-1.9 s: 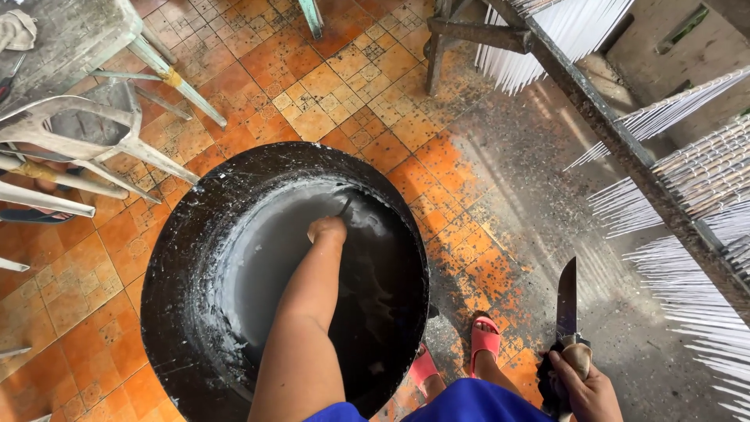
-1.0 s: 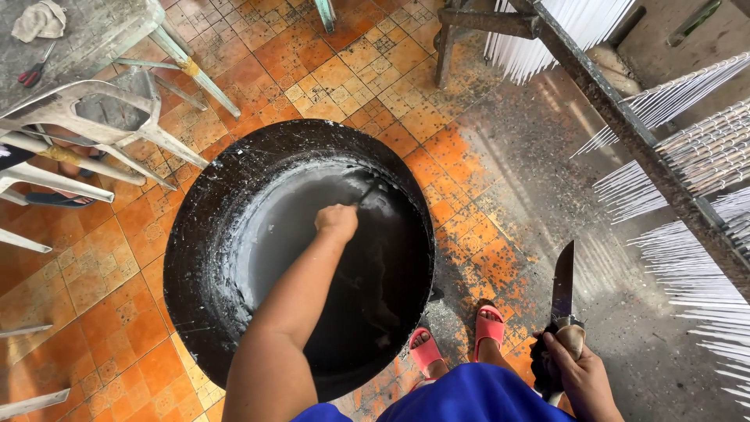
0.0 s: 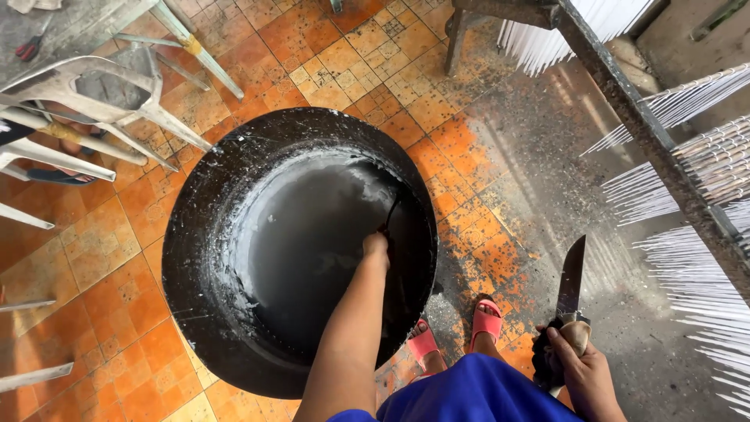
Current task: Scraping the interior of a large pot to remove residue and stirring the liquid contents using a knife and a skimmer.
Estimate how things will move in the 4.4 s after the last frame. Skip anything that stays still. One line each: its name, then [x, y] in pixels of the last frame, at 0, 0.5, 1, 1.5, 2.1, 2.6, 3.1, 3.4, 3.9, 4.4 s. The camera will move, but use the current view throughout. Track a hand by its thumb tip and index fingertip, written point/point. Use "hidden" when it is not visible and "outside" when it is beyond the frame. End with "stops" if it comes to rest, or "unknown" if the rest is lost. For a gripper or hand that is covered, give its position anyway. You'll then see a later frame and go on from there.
large knife with rag-wrapped handle: [568, 308] [571, 312] [566, 295] [559, 211] [535, 222] [524, 218] [532, 211] [535, 208] [535, 207] [535, 200]
metal pronged skimmer spoon: [388, 219] [378, 233] [366, 239] [340, 213] [345, 188] [352, 194] [333, 196] [334, 199] [347, 201] [340, 204]
left hand: [378, 236]/[384, 232] [371, 247]/[374, 236] [354, 249]/[359, 257] [350, 237]/[342, 225] [349, 213]/[345, 199] [357, 227]/[355, 207] [338, 224]/[331, 206] [342, 224]/[346, 218] [356, 222]/[361, 216] [346, 235]/[343, 217]
right hand: [551, 332]/[539, 328] [554, 335]/[543, 332] [555, 317]/[539, 318] [565, 239]/[552, 240] [535, 247]/[529, 250] [528, 244]/[521, 247] [535, 236]/[528, 240] [539, 233]/[530, 236] [539, 232]/[529, 235] [537, 224]/[530, 229]

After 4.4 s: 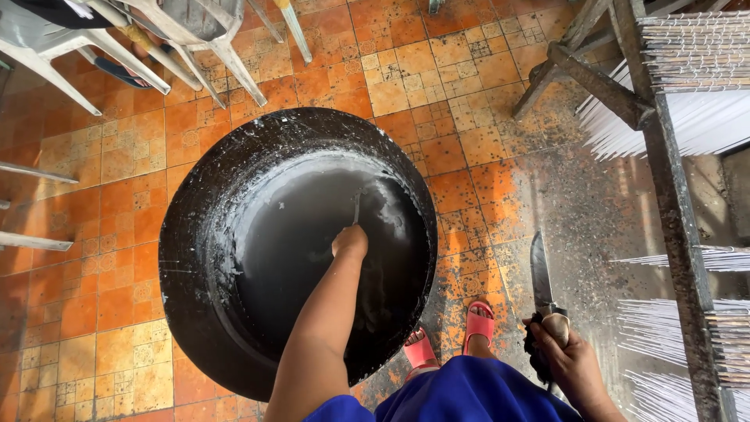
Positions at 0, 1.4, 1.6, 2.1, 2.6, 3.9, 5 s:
large knife with rag-wrapped handle: [543, 302] [538, 307] [535, 305] [523, 306] [525, 305] [563, 314] [537, 289]
metal pronged skimmer spoon: [356, 212] [326, 255] [327, 245] [341, 260] [328, 230] [368, 190] [365, 193]
left hand: [349, 245]/[354, 225] [301, 278]/[308, 282] [308, 274]/[320, 269] [326, 290]/[331, 287] [312, 260]/[325, 243] [360, 216]/[360, 212] [352, 193]/[353, 197]
right hand: [534, 328]/[526, 327] [530, 334]/[522, 330] [528, 333]/[520, 327] [517, 333]/[509, 335] [519, 333]/[520, 350] [552, 340]/[542, 341] [529, 314]/[526, 322]

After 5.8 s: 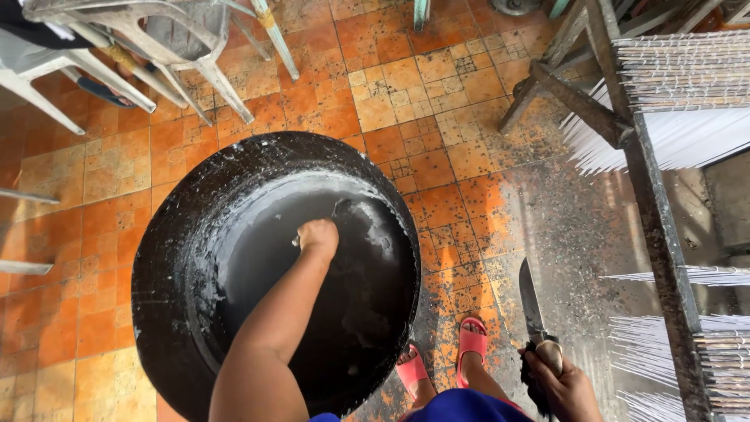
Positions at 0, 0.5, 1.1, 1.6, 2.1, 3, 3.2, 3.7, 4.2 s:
large knife with rag-wrapped handle: [536, 329] [532, 323] [520, 322] [503, 317] [521, 268] [527, 256] [526, 253] [515, 258] [512, 260]
metal pronged skimmer spoon: [334, 212] [358, 215] [342, 232] [369, 224] [381, 227] [378, 243] [387, 268] [395, 283] [391, 277]
left hand: [323, 235]/[326, 236] [346, 236]/[352, 224] [329, 247]/[336, 237] [364, 231]/[366, 235] [381, 260]/[380, 251] [364, 274]/[375, 242] [375, 280]/[390, 261] [395, 292]/[401, 293] [380, 283]/[381, 286]
right hand: [530, 359]/[526, 358] [524, 349]/[523, 358] [513, 347]/[510, 349] [500, 346]/[505, 363] [519, 295]/[508, 294] [524, 281]/[513, 280] [523, 279]/[512, 278] [513, 284]/[503, 283] [512, 288]/[502, 287]

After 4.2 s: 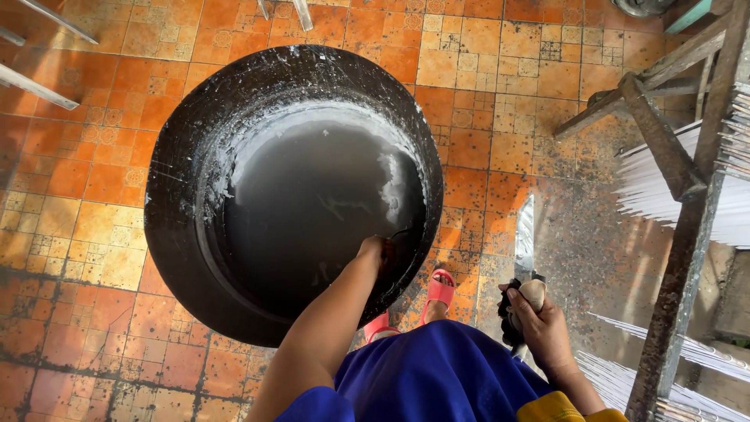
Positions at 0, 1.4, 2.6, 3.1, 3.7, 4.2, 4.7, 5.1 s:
large knife with rag-wrapped handle: [524, 267] [518, 262] [510, 252] [398, 209] [359, 225] [317, 253] [299, 259] [259, 212]
metal pronged skimmer spoon: [395, 237] [370, 253] [380, 179] [320, 203] [316, 225] [291, 215] [313, 211] [389, 126]
left hand: [383, 238]/[383, 242] [358, 267]/[361, 267] [369, 209]/[372, 179] [346, 238]/[354, 240] [359, 296]/[351, 280] [347, 282]/[332, 269] [327, 284]/[332, 279] [272, 253]/[257, 242]
right hand: [513, 293]/[502, 288] [506, 287]/[496, 283] [499, 276]/[487, 276] [392, 236]/[385, 245] [339, 256]/[346, 241] [328, 273]/[325, 250] [330, 246]/[325, 240] [417, 172]/[408, 150]

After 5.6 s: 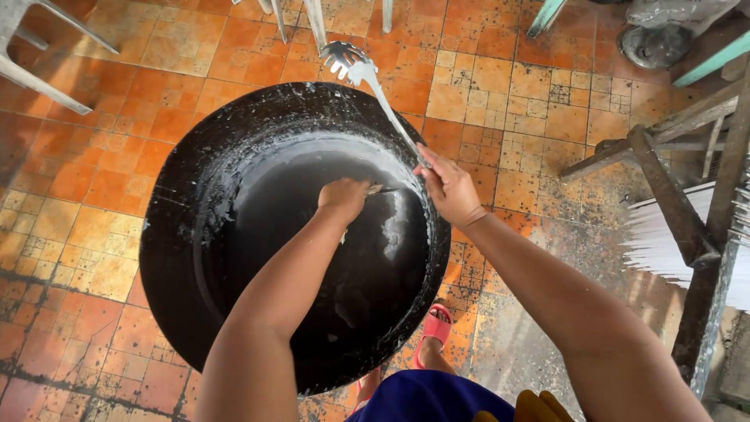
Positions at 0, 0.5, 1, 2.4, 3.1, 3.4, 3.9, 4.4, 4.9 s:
large knife with rag-wrapped handle: [377, 189] [409, 182] [408, 183] [404, 188] [385, 186] [385, 206] [349, 231] [306, 260] [231, 294]
metal pronged skimmer spoon: [389, 113] [397, 97] [394, 98] [391, 99] [393, 97] [392, 122] [411, 184] [398, 192] [400, 195]
left hand: [358, 200]/[362, 193] [388, 188]/[389, 188] [381, 187]/[384, 189] [381, 187]/[382, 190] [367, 183]/[366, 188] [366, 202]/[365, 211] [370, 260]/[370, 264] [278, 291]/[284, 281] [226, 329]/[214, 314]
right hand: [425, 172]/[418, 148] [430, 158]/[427, 134] [429, 157]/[426, 132] [427, 161]/[425, 136] [426, 157]/[424, 133] [430, 171]/[420, 149] [438, 202]/[440, 214] [413, 207]/[415, 212] [428, 215]/[437, 219]

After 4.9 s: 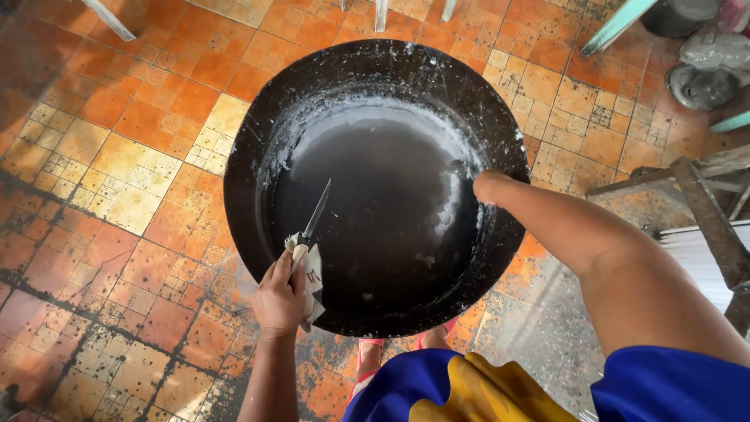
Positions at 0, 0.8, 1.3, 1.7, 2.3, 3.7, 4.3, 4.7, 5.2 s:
large knife with rag-wrapped handle: [307, 232] [309, 233] [312, 231] [309, 232] [305, 231] [491, 270] [519, 255] [517, 246] [522, 248]
metal pronged skimmer spoon: [468, 173] [467, 179] [468, 190] [470, 199] [468, 212] [351, 189] [445, 178] hidden hidden
left hand: [298, 264]/[290, 248] [301, 261]/[294, 247] [302, 261]/[296, 249] [301, 260]/[294, 252] [297, 262]/[290, 252] [359, 213]/[365, 215] [427, 198]/[431, 186] [437, 179]/[436, 177] [432, 173]/[431, 173]
right hand: [485, 199]/[493, 204] [485, 204]/[486, 197] [480, 193]/[484, 194] [492, 187]/[496, 193] [495, 223]/[485, 213] [451, 272]/[438, 274] [488, 264]/[496, 287] [495, 258]/[501, 276] [496, 254]/[504, 283]

